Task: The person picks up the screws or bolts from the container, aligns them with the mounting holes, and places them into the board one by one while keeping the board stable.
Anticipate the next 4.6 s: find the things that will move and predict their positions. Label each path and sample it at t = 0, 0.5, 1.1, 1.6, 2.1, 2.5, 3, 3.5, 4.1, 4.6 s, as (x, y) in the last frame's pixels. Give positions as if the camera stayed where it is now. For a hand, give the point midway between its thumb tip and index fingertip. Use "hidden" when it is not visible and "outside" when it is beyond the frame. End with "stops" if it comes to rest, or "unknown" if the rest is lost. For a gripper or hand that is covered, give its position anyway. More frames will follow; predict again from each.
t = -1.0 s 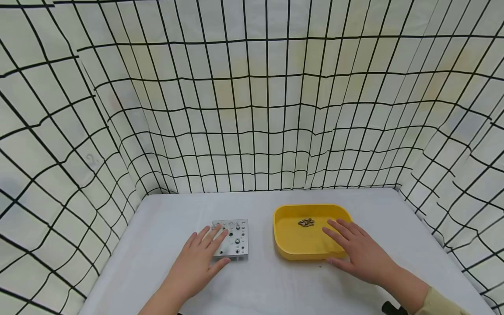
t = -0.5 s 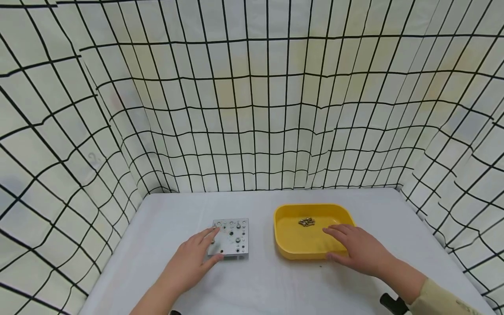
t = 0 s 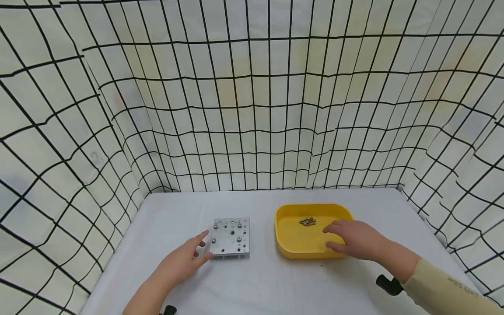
silver socket-head bolt: hidden hidden hidden hidden hidden hidden (303, 220) (302, 217) (270, 218) (238, 226)
right hand: (315, 238) (306, 225) (301, 222) (296, 225) (294, 224) (295, 225) (296, 223) (291, 216) (260, 216) (228, 223)

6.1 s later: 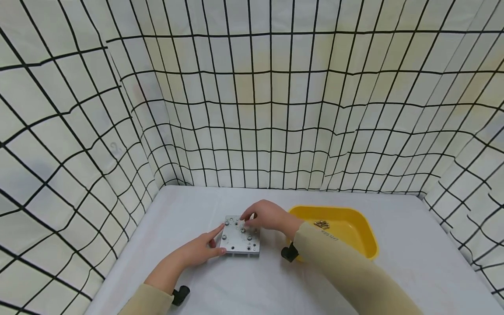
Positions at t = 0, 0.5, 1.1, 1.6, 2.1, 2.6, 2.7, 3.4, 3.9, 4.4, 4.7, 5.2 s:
medium silver screw: hidden hidden hidden hidden hidden hidden hidden (318, 216) (316, 214) (294, 218) (267, 224) (241, 238)
right hand: (234, 222) (269, 211) (306, 213) (307, 223) (306, 226) (303, 226) (304, 226) (306, 219) (305, 214) (284, 218) (259, 224) (232, 237)

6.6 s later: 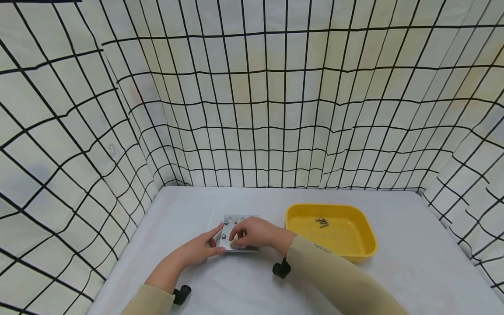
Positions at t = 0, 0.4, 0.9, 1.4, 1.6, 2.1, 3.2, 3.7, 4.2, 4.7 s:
medium silver screw: hidden hidden hidden hidden hidden hidden hidden (329, 222) (325, 217) (311, 216)
right hand: (223, 242) (236, 225) (290, 211) (313, 215) (315, 218) (317, 225) (320, 227) (320, 226) (315, 215) (303, 213)

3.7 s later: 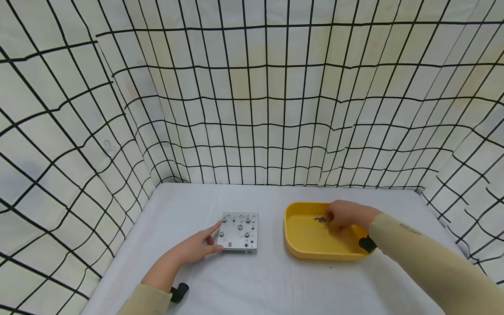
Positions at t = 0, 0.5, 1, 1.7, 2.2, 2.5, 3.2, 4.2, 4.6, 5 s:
medium silver screw: (328, 220) (324, 215) (310, 215) (259, 230) (247, 241) (246, 243) stops
right hand: (319, 225) (314, 214) (302, 212) (251, 226) (237, 238) (237, 241) (235, 243) (301, 211) (315, 212) (316, 217)

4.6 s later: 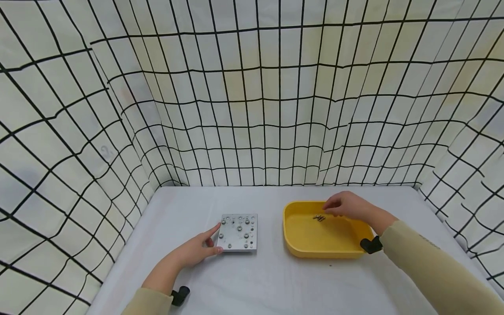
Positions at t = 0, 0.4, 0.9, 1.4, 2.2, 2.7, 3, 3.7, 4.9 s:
small silver screw: hidden hidden hidden hidden (326, 221) (325, 218) (321, 216) (286, 213) (235, 218)
right hand: (313, 211) (314, 216) (314, 220) (315, 222) (319, 223) (314, 216) (312, 213) (278, 211) (226, 216)

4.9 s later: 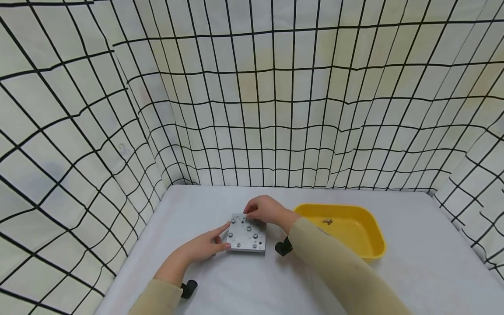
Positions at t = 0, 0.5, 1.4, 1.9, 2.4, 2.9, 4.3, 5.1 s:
right hand: (236, 216) (233, 217) (233, 214) (260, 203) (306, 206) (317, 215) (322, 224) (321, 221)

